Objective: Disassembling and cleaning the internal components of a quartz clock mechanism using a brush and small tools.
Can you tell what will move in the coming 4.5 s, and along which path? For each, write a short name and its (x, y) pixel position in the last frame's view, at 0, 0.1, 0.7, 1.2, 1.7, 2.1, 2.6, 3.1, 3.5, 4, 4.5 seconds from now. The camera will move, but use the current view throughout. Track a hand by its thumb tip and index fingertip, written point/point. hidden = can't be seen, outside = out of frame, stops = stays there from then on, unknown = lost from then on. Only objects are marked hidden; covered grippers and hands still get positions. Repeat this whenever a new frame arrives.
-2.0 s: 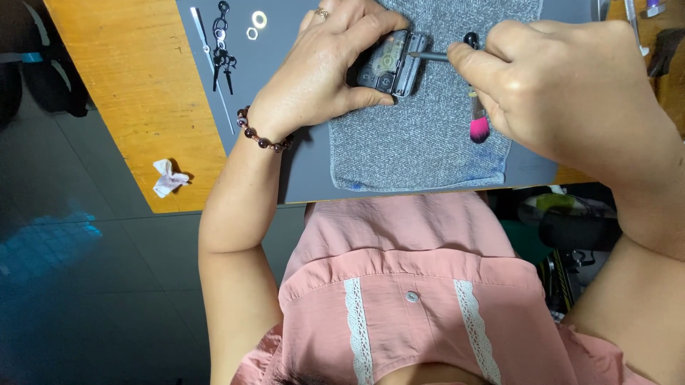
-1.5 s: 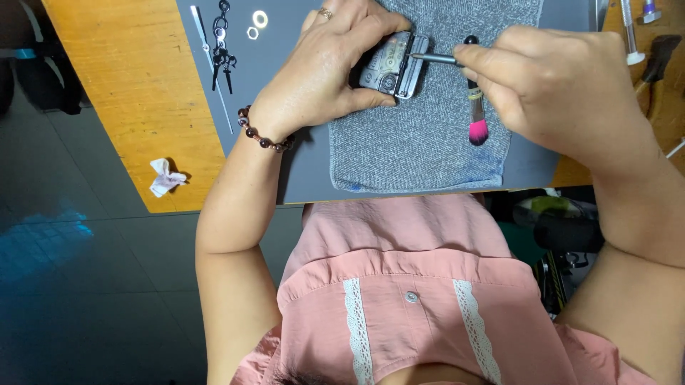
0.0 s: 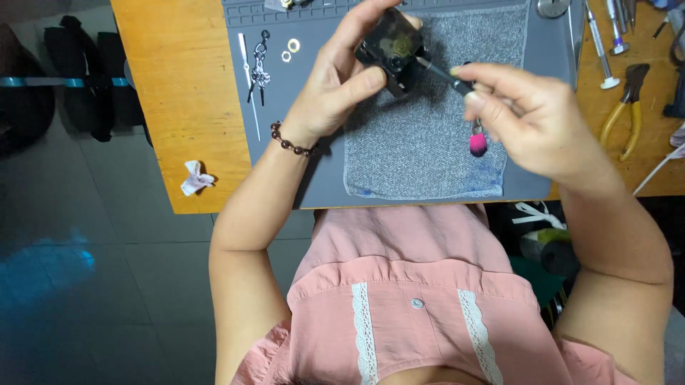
black quartz clock mechanism: (391, 49) (389, 50) (366, 63) (365, 61) (365, 55) (366, 55) (365, 54) (359, 54) (357, 54) (367, 55) (367, 55)
small black-handled pry tool: (454, 81) (437, 93) (399, 100) (398, 99) (393, 96) (390, 93) (390, 98) (381, 97) (383, 97) (379, 96) (376, 94)
left hand: (382, 74)/(397, 4) (372, 51)/(397, 7) (329, 34)/(375, 30) (329, 34)/(375, 29) (331, 28)/(379, 34) (334, 29)/(383, 35) (328, 30)/(372, 27) (320, 31)/(365, 21) (318, 31)/(365, 19) (332, 23)/(385, 23) (330, 25)/(382, 23)
right hand: (471, 105)/(457, 73) (453, 118)/(441, 76) (413, 121)/(395, 83) (411, 119)/(395, 83) (406, 115)/(387, 80) (400, 111)/(383, 77) (400, 115)/(386, 80) (392, 115)/(378, 81) (393, 115)/(382, 82) (396, 119)/(377, 84) (390, 115)/(373, 80)

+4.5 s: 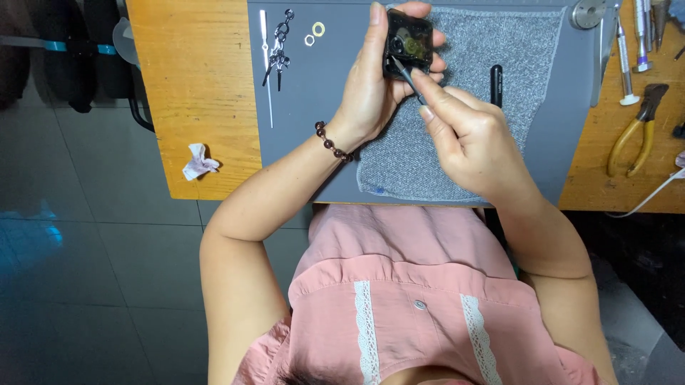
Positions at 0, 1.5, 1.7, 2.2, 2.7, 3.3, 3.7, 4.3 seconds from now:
black quartz clock mechanism: (408, 46) (400, 49) (399, 51) (398, 45) (383, 38) (390, 26) (383, 29) (397, 43)
small black-handled pry tool: (415, 88) (428, 105) (419, 103) (418, 102) (399, 93) (401, 88) (408, 95) (438, 64)
left hand: (375, 9)/(426, 13) outside/(434, 28) (366, 3)/(434, 31) (361, 4)/(416, 21) (337, 1)/(400, 12) (360, 1)/(401, 16) outside/(408, 9) (359, 1)/(400, 26)
right hand: (427, 111)/(414, 73) (439, 128)/(429, 89) (432, 127)/(421, 90) (431, 125)/(420, 88) (406, 117)/(403, 79) (409, 114)/(406, 74) (416, 121)/(413, 83) (424, 55)/(429, 36)

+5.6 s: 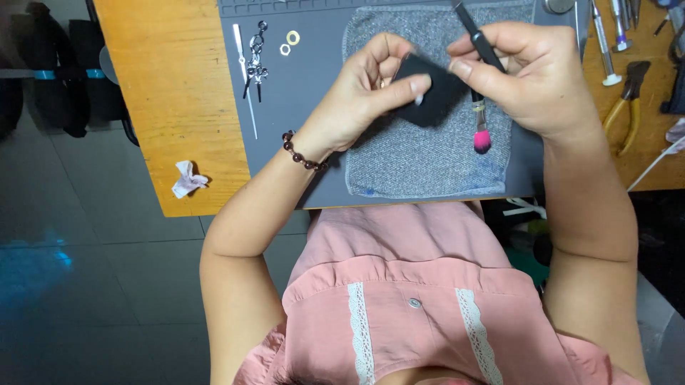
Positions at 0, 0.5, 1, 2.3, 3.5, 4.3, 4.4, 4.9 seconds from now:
black quartz clock mechanism: (428, 90) (421, 77) (424, 79) (428, 85) (420, 75) (435, 56) (430, 55) (427, 69)
small black-handled pry tool: (479, 42) (476, 87) (468, 103) (469, 103) (450, 103) (454, 101) (451, 103) (529, 87)
left hand: (422, 83)/(419, 62) (437, 87)/(431, 58) (438, 87)/(440, 65) (445, 97)/(440, 75) (430, 87)/(426, 61) (430, 85)/(420, 72) (429, 86)/(418, 70) (428, 96)/(418, 65)
right hand: (453, 63)/(452, 48) (491, 107)/(486, 76) (488, 128)/(475, 94) (506, 130)/(480, 98) (461, 123)/(459, 99) (460, 124)/(460, 99) (458, 127)/(458, 102) (527, 100)/(536, 85)

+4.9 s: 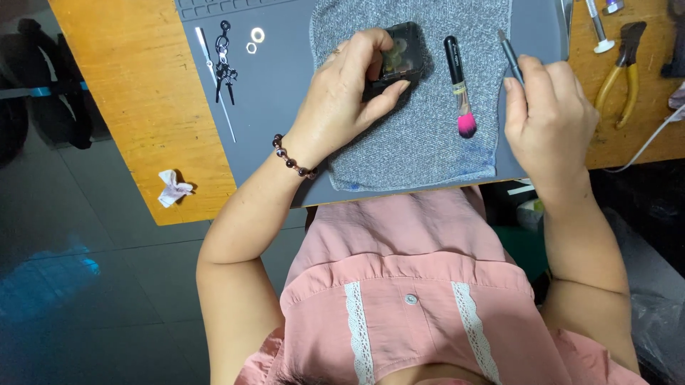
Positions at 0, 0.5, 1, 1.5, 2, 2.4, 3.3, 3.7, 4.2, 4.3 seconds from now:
black quartz clock mechanism: (398, 57) (403, 66) (404, 67) (405, 71) (427, 34) (397, 35) (383, 36) (378, 38) (384, 35) (387, 36)
small black-handled pry tool: (514, 64) hidden hidden hidden hidden hidden (518, 47) (551, 26) (586, 22) (589, 18)
left hand: (403, 85)/(388, 53) (385, 87)/(390, 50) (385, 89)/(388, 60) (389, 91)/(391, 67) (401, 83)/(394, 42) (389, 51)/(377, 13) (345, 20)/(397, 17) (341, 20)/(390, 11) (355, 20)/(398, 7) (357, 21)/(400, 6)
right hand: (513, 78)/(521, 62) (404, 103)/(406, 28) (399, 93)/(404, 49) (400, 93)/(406, 53) (406, 71)/(432, 14) (434, 54)/(437, 28) (520, 35)/(523, 24) (548, 73)/(552, 43) (606, 39)/(602, 35) (604, 38)/(598, 30)

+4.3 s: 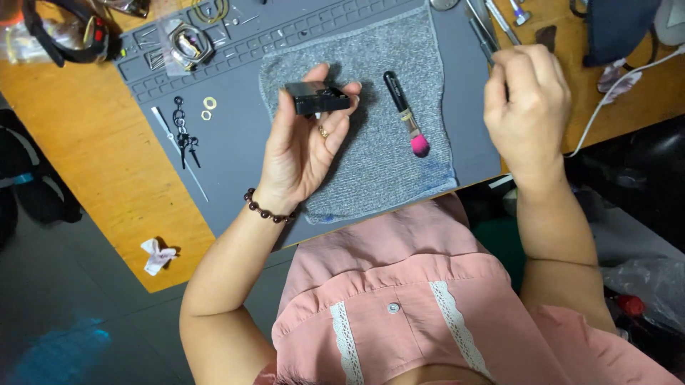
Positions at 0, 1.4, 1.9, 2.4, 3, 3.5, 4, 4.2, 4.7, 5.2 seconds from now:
black quartz clock mechanism: (318, 98) (306, 92) (309, 92) (308, 93) (303, 95) (304, 95) (302, 95) (299, 93) (296, 90) (287, 92)
small black-handled pry tool: (488, 50) (330, 123) (333, 124) (330, 125) (324, 127) (323, 129) (323, 127) (318, 128) (311, 127) (316, 129)
left hand: (287, 94)/(324, 71) (269, 92)/(300, 71) (272, 92)/(303, 69) (272, 93)/(301, 70) (267, 95)/(303, 80) (270, 95)/(305, 79) (268, 94)/(303, 79) (265, 95)/(301, 79) (260, 94)/(295, 73) (257, 90)/(293, 73)
right hand: (505, 65)/(498, 59) (349, 143)/(336, 118) (352, 145)/(341, 120) (351, 146)/(340, 122) (339, 147)/(327, 122) (338, 148)/(325, 123) (337, 147)/(325, 124) (331, 151)/(320, 126) (325, 153)/(315, 128) (332, 149)/(319, 123)

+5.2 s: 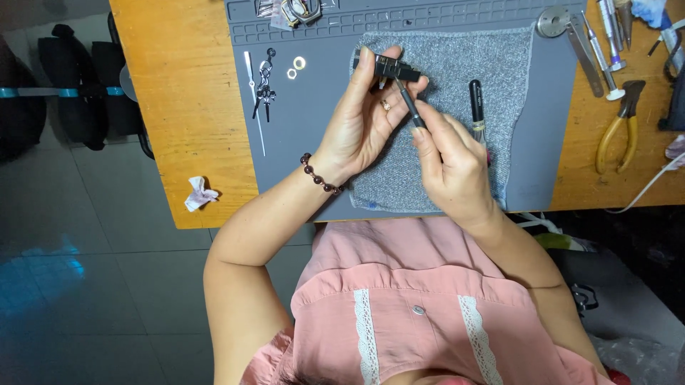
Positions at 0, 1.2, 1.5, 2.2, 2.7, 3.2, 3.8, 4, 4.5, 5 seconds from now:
black quartz clock mechanism: (390, 67) (382, 56) (410, 78) (437, 85) (437, 86) (423, 78) (430, 80) (429, 79) (432, 82) (420, 99)
small black-handled pry tool: (411, 108) (441, 130) (532, 96) (531, 86) (530, 76) (530, 76) (530, 76) (530, 76) (530, 76) hidden
left hand: (366, 56)/(398, 52) (359, 53)/(397, 45) (376, 71)/(436, 66) (419, 100)/(441, 62) (418, 99)/(443, 68) (403, 75)/(425, 60) (415, 88)/(423, 45) (414, 87)/(426, 45) (424, 102)/(421, 40) (435, 115)/(430, 62)
right hand: (420, 131)/(417, 103) (450, 143)/(449, 118) (531, 113)/(540, 96) (416, 120)/(443, 53) (423, 126)/(453, 61) (421, 117)/(441, 38) (424, 116)/(445, 59) (422, 116)/(446, 62) (431, 122)/(464, 42) (432, 122)/(444, 53)

